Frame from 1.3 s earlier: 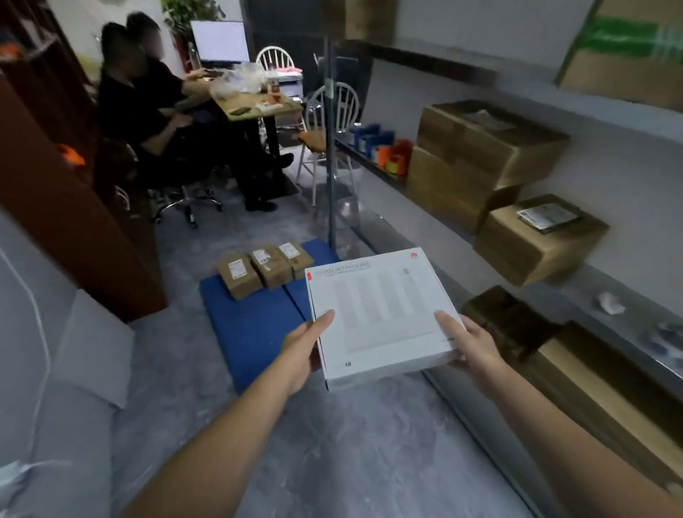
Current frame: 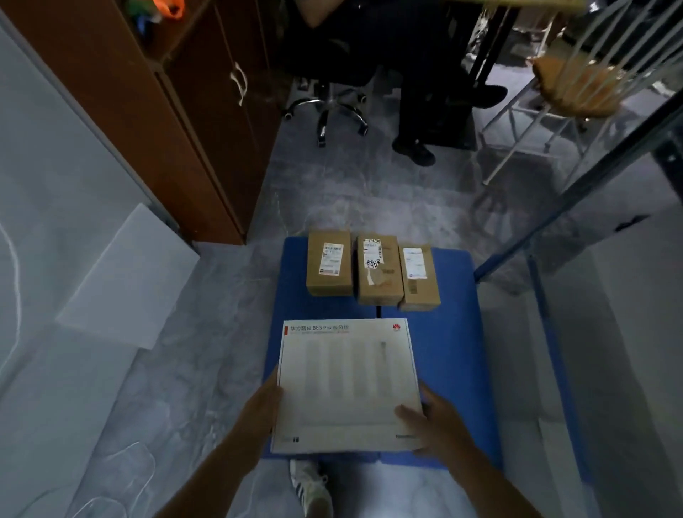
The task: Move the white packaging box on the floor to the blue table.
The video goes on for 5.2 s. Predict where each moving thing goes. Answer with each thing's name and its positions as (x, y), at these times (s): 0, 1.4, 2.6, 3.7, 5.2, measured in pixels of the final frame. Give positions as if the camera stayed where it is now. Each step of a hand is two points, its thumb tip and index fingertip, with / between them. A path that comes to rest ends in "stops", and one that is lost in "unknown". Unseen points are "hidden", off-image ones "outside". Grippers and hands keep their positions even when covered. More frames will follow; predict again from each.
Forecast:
white router packaging box: (346, 385) (348, 332) stops
left hand: (282, 384)/(294, 373) (337, 321)/(335, 299) (682, 364)/outside unknown
right hand: (398, 408)/(408, 375) (386, 336)/(393, 329) outside unknown

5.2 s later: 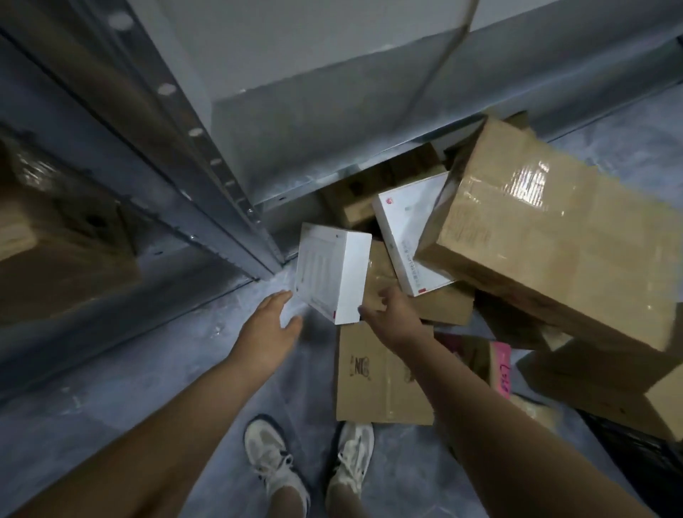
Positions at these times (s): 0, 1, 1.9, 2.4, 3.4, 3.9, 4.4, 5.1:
white router packaging box: (332, 272) (334, 294) (409, 423) hidden hidden hidden hidden hidden
left hand: (297, 314)/(288, 288) (253, 306)/(254, 285) outside/(128, 513) unknown
right hand: (360, 305)/(378, 291) (378, 315)/(380, 320) unknown

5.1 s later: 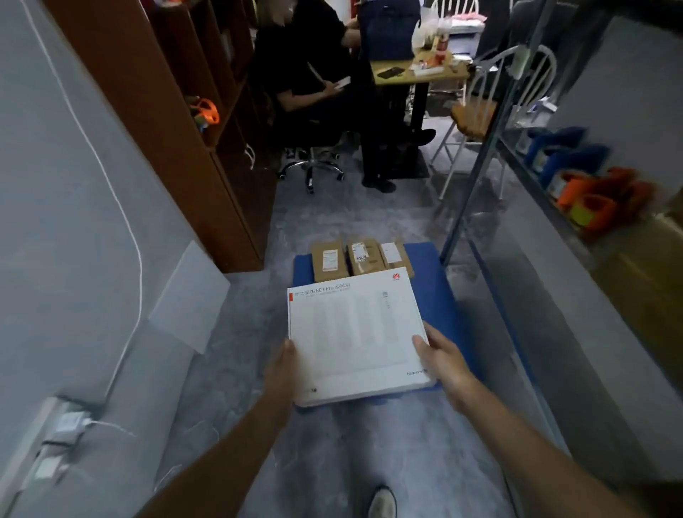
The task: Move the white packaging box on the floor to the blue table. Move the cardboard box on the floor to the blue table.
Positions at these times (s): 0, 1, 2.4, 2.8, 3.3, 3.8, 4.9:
white router packaging box: (359, 336) (348, 294) (348, 304) stops
left hand: (290, 340)/(297, 347) (313, 297)/(319, 291) (369, 200)/(368, 190) (417, 199)/(416, 181) (569, 321)/(575, 295) outside unknown
right hand: (415, 336)/(407, 319) (379, 295)/(379, 291) (394, 202)/(401, 194) (452, 211)/(464, 196) (608, 362)/(645, 354) outside unknown

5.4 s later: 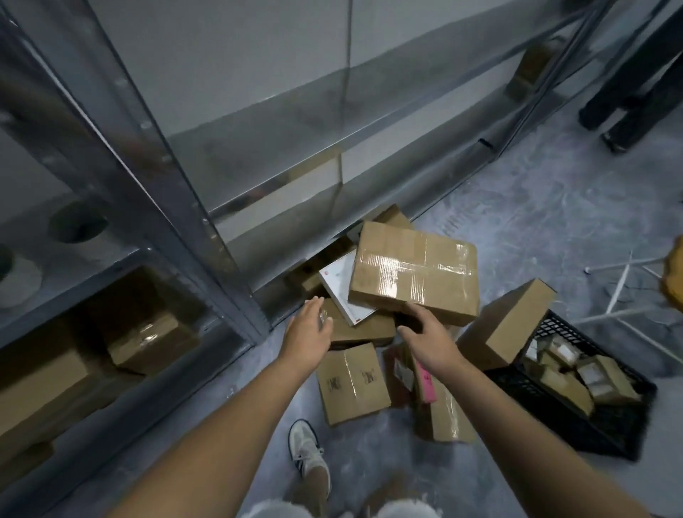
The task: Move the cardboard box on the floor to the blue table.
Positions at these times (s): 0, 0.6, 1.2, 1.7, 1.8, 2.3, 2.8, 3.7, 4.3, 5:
cardboard box with black logos: (352, 383) (352, 383) (344, 389) (333, 349) (334, 338) (219, 483) outside hidden hidden outside
left hand: (330, 317)/(323, 295) (320, 370)/(310, 365) (311, 384)/(316, 390) (275, 366)/(287, 369) (270, 362)/(284, 362) outside unknown
right hand: (400, 326)/(408, 300) (381, 356)/(381, 350) (366, 355)/(367, 368) (363, 316)/(354, 310) (365, 303)/(353, 294) (249, 365)/(234, 368) outside unknown

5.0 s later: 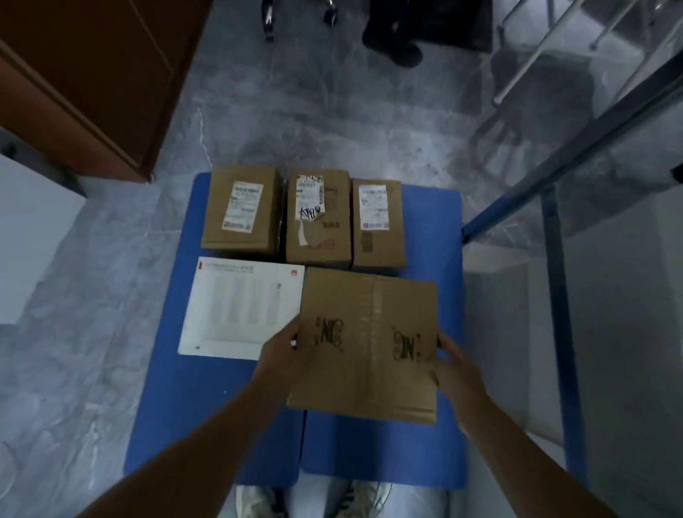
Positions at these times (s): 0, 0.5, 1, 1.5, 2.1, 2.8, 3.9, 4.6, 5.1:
cardboard box with black logos: (367, 344) (353, 315) stops
left hand: (307, 334)/(302, 315) (322, 313)/(300, 295) (348, 234)/(339, 193) unknown
right hand: (421, 352)/(419, 325) (396, 317)/(395, 295) (403, 228)/(395, 211) unknown

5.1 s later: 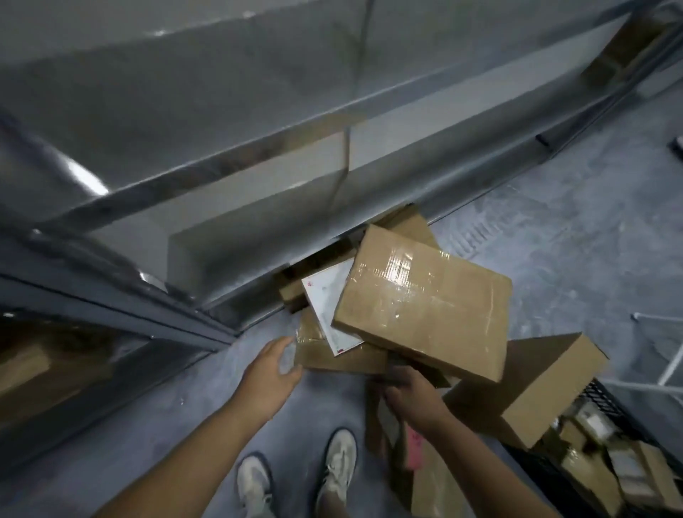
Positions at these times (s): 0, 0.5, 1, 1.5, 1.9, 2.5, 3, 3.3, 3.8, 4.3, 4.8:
cardboard box with pink tape: (395, 433) (395, 433) (391, 430) (338, 422) (305, 363) outside hidden hidden hidden hidden outside
left hand: (299, 366)/(291, 336) (312, 383)/(306, 368) (342, 398)/(337, 383) (274, 384)/(272, 386) (207, 360)/(251, 372) outside unknown
right hand: (389, 393)/(378, 382) (396, 391)/(420, 383) (399, 407)/(416, 391) (384, 406)/(390, 389) (373, 345)/(365, 321) outside/(95, 507) unknown

